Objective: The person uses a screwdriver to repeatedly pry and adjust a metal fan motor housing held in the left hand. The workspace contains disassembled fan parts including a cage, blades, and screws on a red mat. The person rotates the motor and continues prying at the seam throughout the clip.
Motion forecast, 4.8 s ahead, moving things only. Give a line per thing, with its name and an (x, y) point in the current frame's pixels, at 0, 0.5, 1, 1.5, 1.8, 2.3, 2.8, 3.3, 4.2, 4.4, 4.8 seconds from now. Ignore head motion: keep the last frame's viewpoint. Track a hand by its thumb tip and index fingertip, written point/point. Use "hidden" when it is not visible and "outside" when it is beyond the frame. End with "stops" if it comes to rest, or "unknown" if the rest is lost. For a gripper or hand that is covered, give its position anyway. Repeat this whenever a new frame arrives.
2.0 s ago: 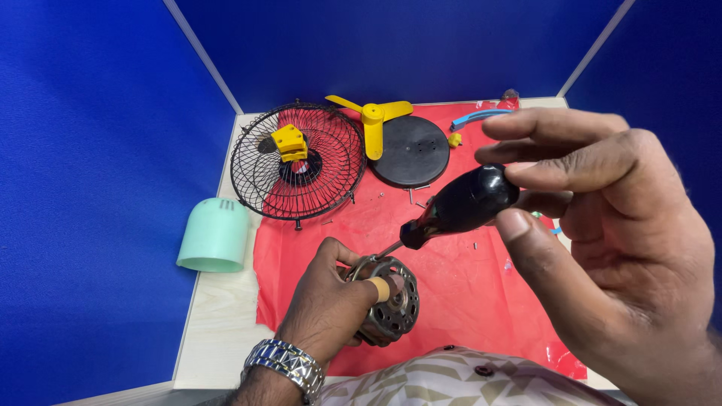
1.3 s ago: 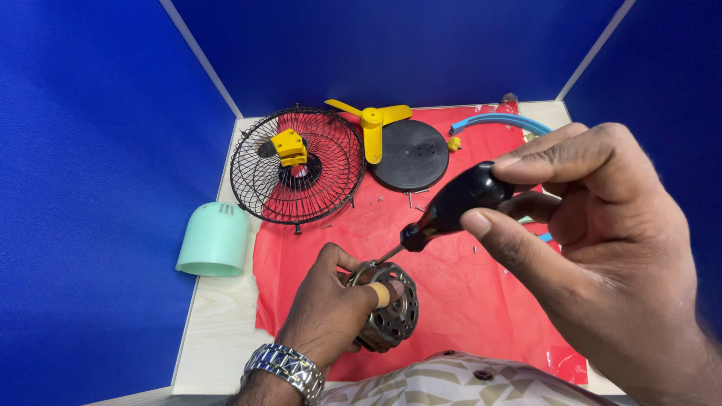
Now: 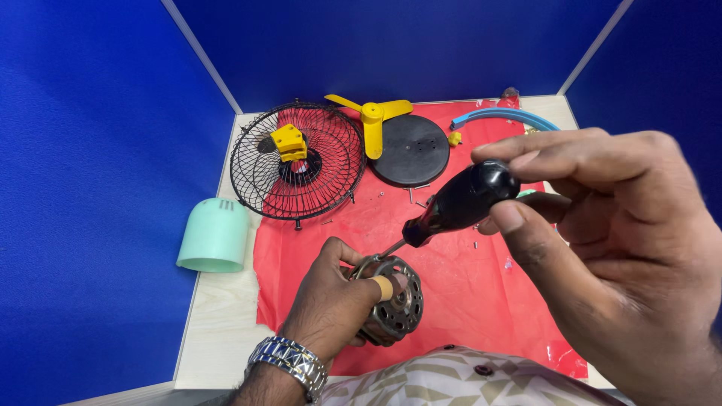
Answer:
black-handled screwdriver: (443, 213) (446, 211) (439, 211) (442, 213) (451, 208) (452, 204) (453, 208) (467, 231) (449, 237) (450, 233) (448, 244)
round metal fan motor: (386, 299) (387, 298) (384, 301) (387, 303) (385, 303) (388, 300) (389, 299) (385, 298) (344, 280) stops
left hand: (402, 274)/(366, 268) (402, 276)/(366, 266) (401, 274)/(365, 271) (402, 283)/(365, 271) (399, 281)/(368, 269) (402, 276)/(368, 271) (404, 275)/(369, 269) (401, 275)/(365, 269) (367, 270)/(327, 251) (365, 265)/(326, 248) (366, 272)/(328, 255)
right hand: (508, 216)/(543, 173) (504, 222)/(537, 178) (502, 220)/(524, 178) (503, 225)/(521, 179) (508, 200)/(539, 158) (506, 200)/(543, 156) (514, 216)/(554, 177) (493, 225)/(497, 205) (475, 258)/(483, 217) (476, 243)/(484, 218) (464, 256)/(477, 233)

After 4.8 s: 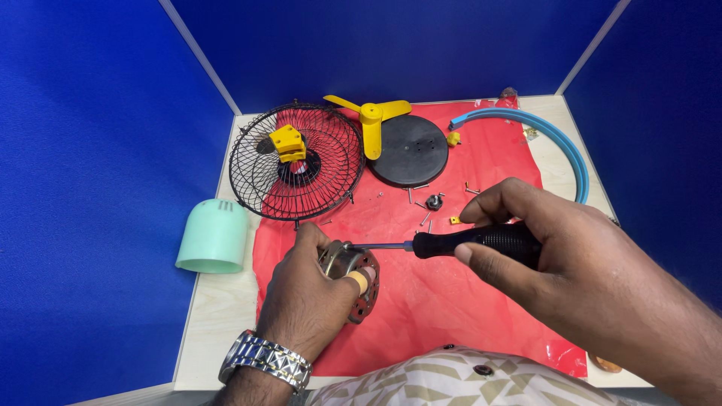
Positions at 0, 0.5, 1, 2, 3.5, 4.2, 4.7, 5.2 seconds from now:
round metal fan motor: (346, 279) (346, 278) (335, 255) (336, 235) stops
left hand: (367, 272)/(328, 256) (370, 272)/(329, 251) (363, 252)/(320, 230) (361, 247)/(320, 212) (367, 247)/(326, 215) stops
right hand: (465, 256)/(478, 233) (472, 247)/(489, 245) (481, 256)/(491, 250) (483, 263)/(488, 260) (476, 273)/(490, 265) (475, 279)/(482, 253) (474, 281)/(490, 255) (476, 281)/(491, 253)

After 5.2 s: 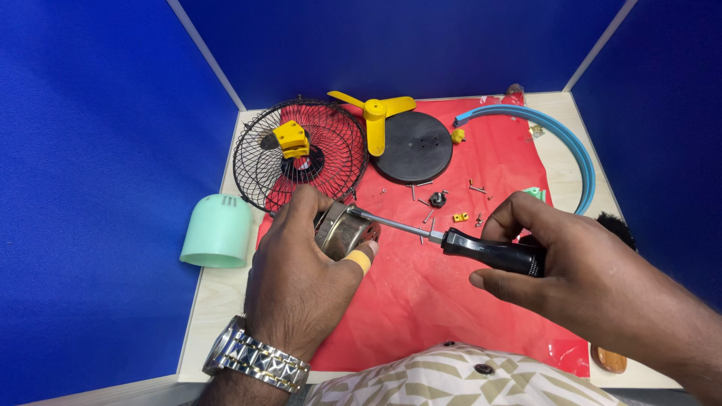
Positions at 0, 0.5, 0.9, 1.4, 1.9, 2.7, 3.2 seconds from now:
right hand: (480, 278)/(495, 250) (478, 275)/(495, 253) (471, 278)/(487, 262) (471, 278)/(491, 260) (470, 280)/(486, 259) (483, 277)/(495, 260) (486, 283)/(482, 265)

